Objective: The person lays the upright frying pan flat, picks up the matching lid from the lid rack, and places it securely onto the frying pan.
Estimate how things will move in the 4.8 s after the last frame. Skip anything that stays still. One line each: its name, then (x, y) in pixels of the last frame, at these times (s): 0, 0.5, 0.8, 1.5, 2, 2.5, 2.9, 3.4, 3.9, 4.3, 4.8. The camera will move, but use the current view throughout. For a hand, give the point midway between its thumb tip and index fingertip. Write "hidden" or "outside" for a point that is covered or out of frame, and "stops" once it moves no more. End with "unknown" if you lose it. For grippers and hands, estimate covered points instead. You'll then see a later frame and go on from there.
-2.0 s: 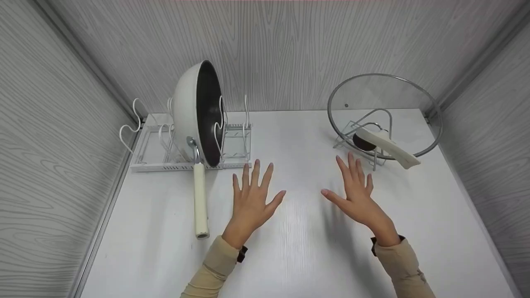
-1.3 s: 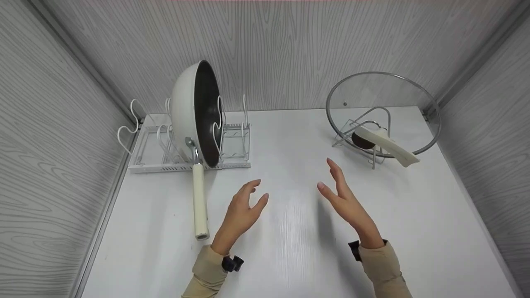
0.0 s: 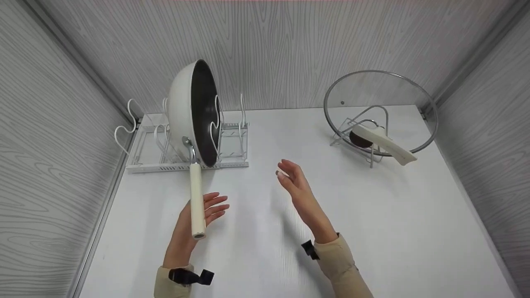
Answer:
white frying pan with dark interior: (196, 113) (196, 113) (196, 113) (196, 113) (196, 113) (196, 113) (196, 113) (196, 114) (197, 113) (192, 107) (189, 98)
left hand: (208, 189) (191, 183) (186, 180) (186, 172) (190, 169) (197, 162) (199, 163) (200, 170) (202, 171) (201, 173) (204, 170)
right hand: (277, 164) (262, 169) (249, 173) (216, 189) (195, 195) (183, 198) (181, 204) (180, 208) (182, 210) (181, 218) (184, 224)

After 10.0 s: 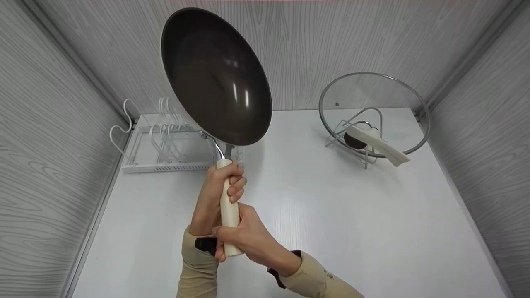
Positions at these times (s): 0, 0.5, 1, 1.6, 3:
white frying pan with dark interior: (215, 79) (215, 85) (212, 84) (211, 87) (215, 97)
left hand: (234, 170) (231, 168) (228, 166) (222, 166) (217, 160)
right hand: (210, 223) (207, 224) (206, 225) (199, 228) (196, 220)

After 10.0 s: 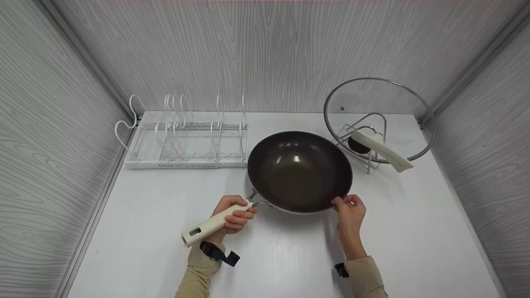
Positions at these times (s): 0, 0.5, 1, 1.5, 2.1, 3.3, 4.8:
left hand: (246, 203) (242, 203) (240, 202) (239, 203) (269, 218) (319, 184) (350, 140)
right hand: (335, 197) (330, 204) (329, 206) (334, 197) (349, 190) (365, 173) (378, 146)

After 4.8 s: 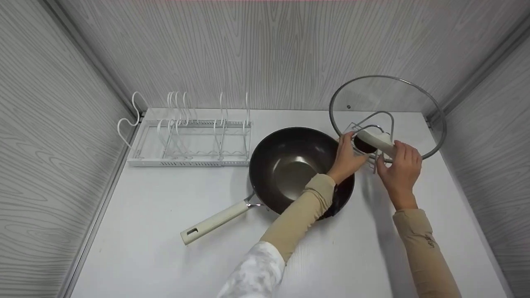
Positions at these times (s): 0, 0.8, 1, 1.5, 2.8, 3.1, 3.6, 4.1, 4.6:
glass lid with cream handle: (388, 120) (387, 120) (388, 120) (401, 112) (440, 106) (426, 118) (398, 137) (367, 153) (336, 155)
left hand: (356, 139) (353, 146) (354, 146) (356, 142) (336, 167) (316, 175) (287, 191) (243, 199) (224, 209)
right hand: (385, 145) (381, 143) (382, 143) (390, 136) (410, 148) (396, 162) (377, 184) (362, 202) (344, 201)

